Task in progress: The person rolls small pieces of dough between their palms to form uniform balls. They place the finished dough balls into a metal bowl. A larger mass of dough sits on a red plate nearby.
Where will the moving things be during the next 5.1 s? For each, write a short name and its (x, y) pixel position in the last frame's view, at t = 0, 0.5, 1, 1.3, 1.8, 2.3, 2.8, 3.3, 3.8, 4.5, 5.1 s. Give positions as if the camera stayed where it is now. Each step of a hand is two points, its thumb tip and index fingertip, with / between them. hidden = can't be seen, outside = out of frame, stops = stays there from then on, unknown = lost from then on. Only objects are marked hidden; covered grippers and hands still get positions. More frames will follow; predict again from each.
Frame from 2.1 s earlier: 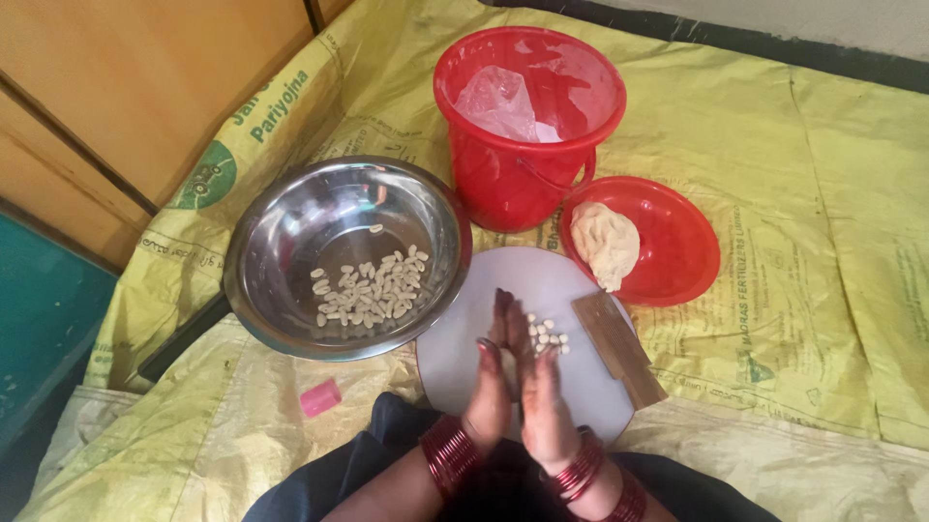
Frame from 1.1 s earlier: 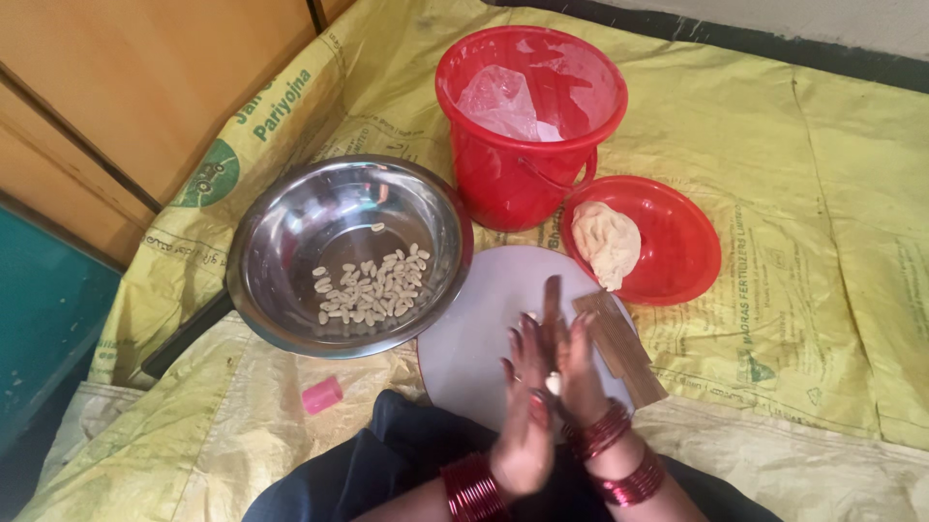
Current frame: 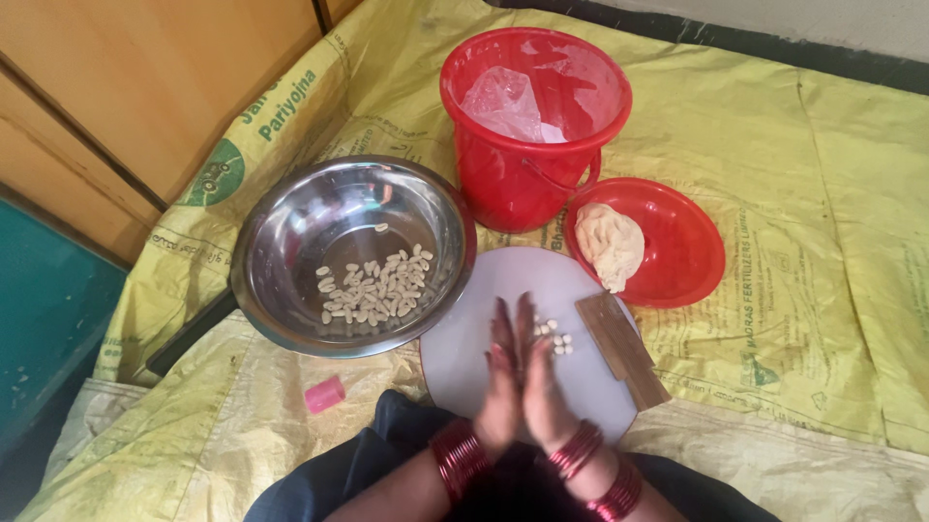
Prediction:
rolled dough strip: hidden (494, 370) (492, 365) (497, 357) (519, 333) (509, 323) (479, 307) (480, 310) (475, 309) (471, 312) (484, 343)
small dough ball: hidden hidden hidden hidden hidden hidden (533, 333) (464, 357) (465, 361) (468, 368) (549, 321)
left hand: (493, 351)/(498, 305) (473, 300)/(484, 286) (517, 328)/(527, 352) (516, 341)/(513, 361) (516, 345)/(528, 327) (515, 334)/(518, 316) (498, 312)/(498, 288) (408, 291)/(466, 267) (402, 290)/(458, 264) (402, 288)/(443, 267) (497, 322)/(504, 313)
right hand: (558, 338)/(531, 297) (529, 344)/(514, 320) (538, 352)/(541, 346) (532, 360)/(521, 327) (540, 339)/(536, 333) (546, 327)/(531, 320) (552, 340)/(543, 328) (473, 376)/(466, 352) (489, 420)/(456, 343) (473, 380)/(465, 354) (574, 321)/(571, 317)

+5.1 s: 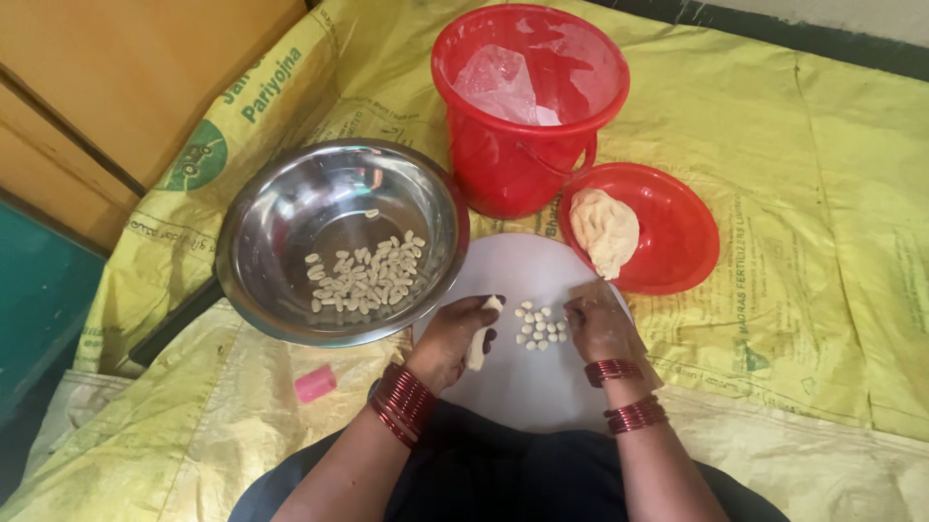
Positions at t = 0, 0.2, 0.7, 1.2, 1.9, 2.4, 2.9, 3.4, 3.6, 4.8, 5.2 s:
rolled dough strip: (480, 334) (483, 335) (486, 346) (526, 318) (502, 322) (467, 303) (467, 294) (479, 304) (500, 309) (474, 321) (491, 322)
small dough ball: hidden hidden hidden hidden hidden (501, 336) (445, 327) (457, 328) (476, 335) (574, 307) (574, 307)
left hand: (495, 313)/(501, 304) (503, 319)/(502, 308) (512, 334)/(513, 311) (513, 332)/(525, 310) (514, 327)/(515, 318) (450, 267)/(464, 250) (393, 265)/(453, 248) (396, 271)/(450, 247) (432, 282)/(484, 268) (484, 303)/(488, 293) (508, 322)/(503, 292)
right hand: (573, 311)/(569, 307) (574, 306)/(567, 302) (517, 339)/(510, 321) (544, 311)/(529, 306) (531, 322)/(528, 319) (513, 343)/(502, 331) (478, 366)/(456, 322) (497, 363)/(462, 310) (500, 348)/(474, 311) (580, 311)/(574, 301) (547, 329)/(536, 299)

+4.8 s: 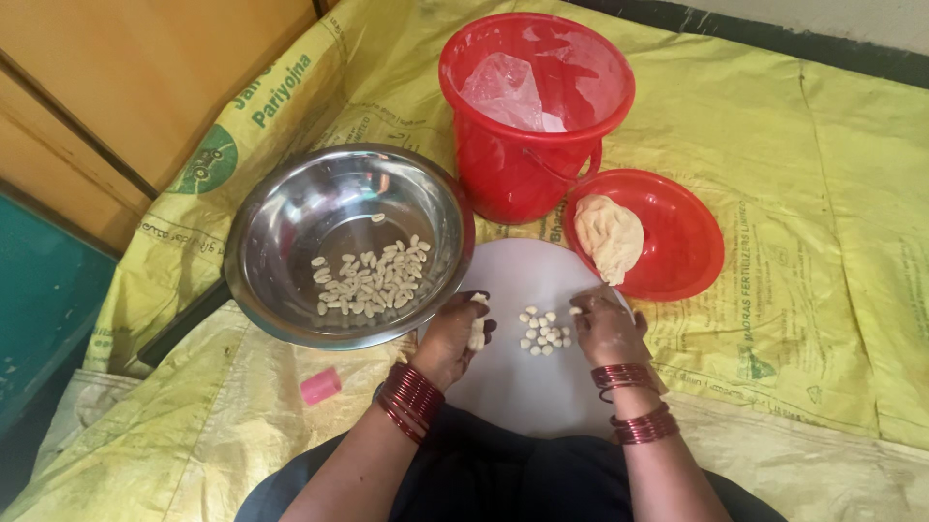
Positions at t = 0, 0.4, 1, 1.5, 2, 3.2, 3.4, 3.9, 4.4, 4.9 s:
rolled dough strip: (476, 325) (493, 325) (495, 348) (498, 353) hidden (502, 312) (508, 322) (505, 321) (479, 325) (491, 329)
small dough ball: hidden hidden hidden hidden hidden (471, 340) (471, 341) (472, 343) (520, 317) (568, 297)
left hand: (486, 307)/(490, 297) (510, 324)/(505, 296) (522, 334)/(527, 328) (516, 331)/(517, 337) (510, 340)/(528, 327) (419, 284)/(478, 266) (437, 288)/(496, 275) (428, 288)/(481, 271) (465, 284)/(477, 279) (500, 321)/(501, 303)
right hand: (581, 315)/(575, 304) (549, 332)/(538, 302) (534, 339)/(532, 328) (525, 356)/(523, 327) (551, 319)/(543, 323) (470, 387)/(479, 311) (474, 390)/(479, 312) (471, 387)/(475, 312) (518, 329)/(522, 312) (575, 302)/(565, 295)

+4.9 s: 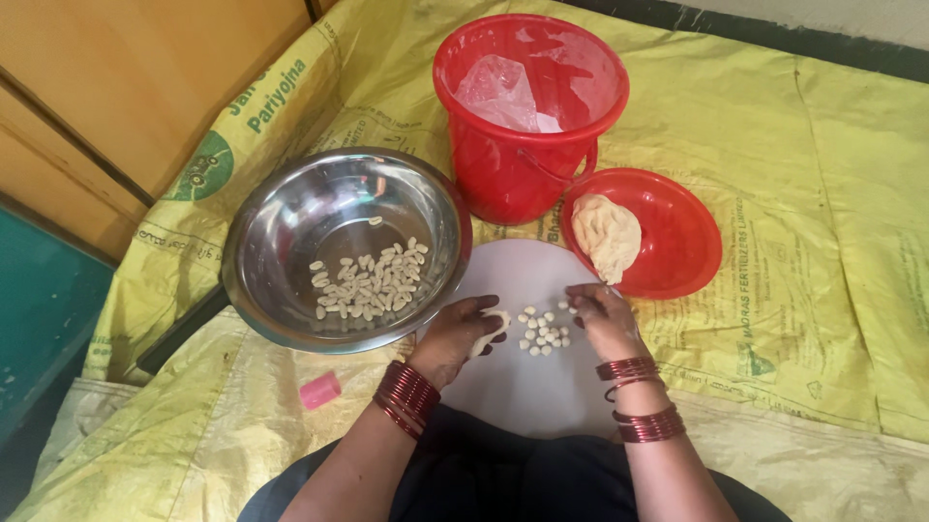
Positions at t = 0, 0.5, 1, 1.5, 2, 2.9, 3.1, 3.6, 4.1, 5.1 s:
rolled dough strip: (489, 329) (496, 340) (516, 321) (499, 316) (505, 334) (469, 313) (488, 306) (503, 323) (502, 319) (493, 316)
small dough ball: hidden hidden hidden hidden hidden (500, 337) (472, 346) hidden hidden hidden
left hand: (498, 321)/(499, 304) (510, 327)/(516, 317) (523, 327)/(527, 306) (516, 324)/(521, 311) (510, 315)/(520, 321) (459, 284)/(478, 277) (431, 277)/(474, 267) (435, 291)/(489, 281) (428, 286)/(480, 273) (431, 287)/(475, 274)
right hand: (572, 301)/(562, 294) (518, 334)/(515, 321) (539, 327)/(529, 310) (524, 329)/(521, 318) (524, 337)/(519, 316) (510, 339)/(506, 324) (487, 346)/(477, 333) (495, 353)/(478, 309) (501, 364)/(475, 310) (487, 357)/(472, 326)

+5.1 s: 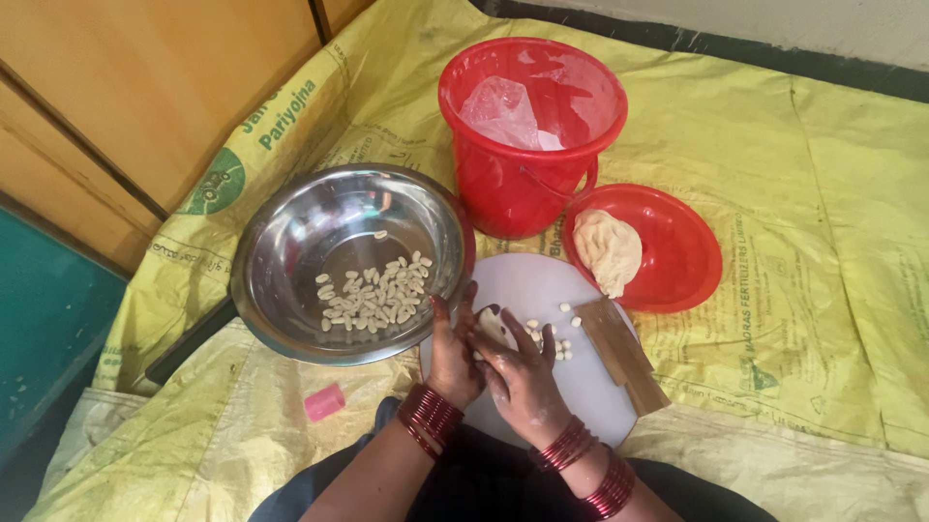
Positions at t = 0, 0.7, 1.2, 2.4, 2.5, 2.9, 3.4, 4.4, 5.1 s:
rolled dough strip: (493, 328) (492, 348) (504, 345) hidden hidden (496, 323) (503, 332) (493, 328) (475, 314)
small dough ball: hidden hidden hidden (531, 348) (525, 347) (482, 352) (475, 347) (462, 336) (453, 347)
left hand: (432, 300)/(475, 286) (505, 338)/(508, 329) (515, 360)/(521, 343) (495, 342)/(510, 329) (487, 328)/(496, 311) (448, 294)/(498, 295) (429, 304)/(489, 290) (424, 296)/(474, 281) (399, 289)/(463, 269)
right hand: (488, 369)/(473, 338) (569, 319)/(566, 306) (528, 356)/(524, 346) (540, 338)/(531, 339) (539, 344)/(529, 340) (494, 365)/(487, 348) (501, 386)/(474, 326) (500, 393)/(468, 339) (500, 403)/(463, 340)

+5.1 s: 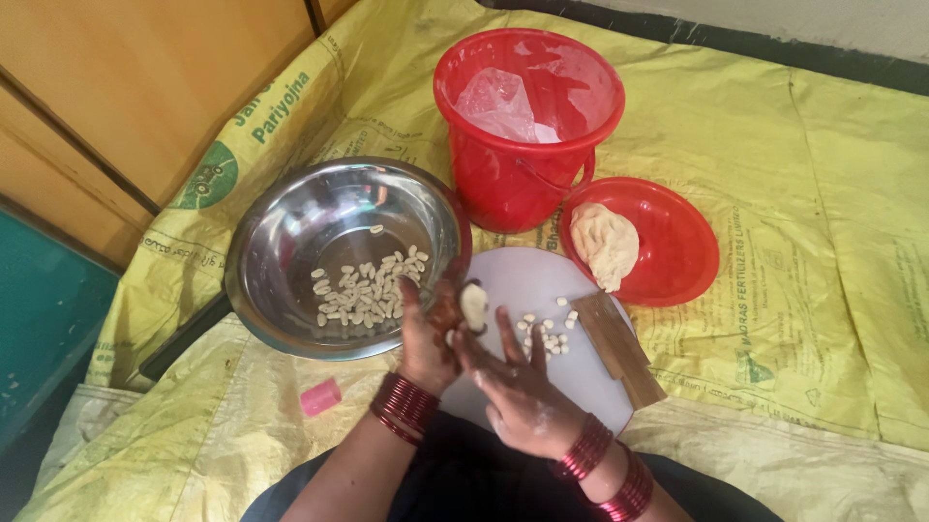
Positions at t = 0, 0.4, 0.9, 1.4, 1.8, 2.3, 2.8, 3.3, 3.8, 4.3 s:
rolled dough strip: (473, 304) (481, 309) (478, 312) (485, 316) (472, 313) (497, 320) (504, 339) (510, 328) (503, 326) (496, 317)
small dough ball: (451, 338) (456, 343) (463, 349) (469, 356) (563, 305) (550, 320) stops
left hand: (396, 279)/(461, 259) (408, 283)/(469, 265) (405, 283)/(466, 268) (421, 289)/(472, 272) (469, 290)/(479, 284) (502, 325)/(502, 307) (510, 333)/(515, 323) (510, 321)/(517, 319) (515, 335)/(519, 317) (515, 326)/(514, 314)
right hand: (498, 394)/(461, 331) (490, 408)/(458, 338) (490, 407)/(457, 336) (478, 374)/(464, 326) (551, 320)/(558, 302) (574, 299)/(574, 293) (515, 343)/(512, 322) (529, 341)/(519, 315) (528, 333)/(526, 325) (535, 338)/(528, 297)

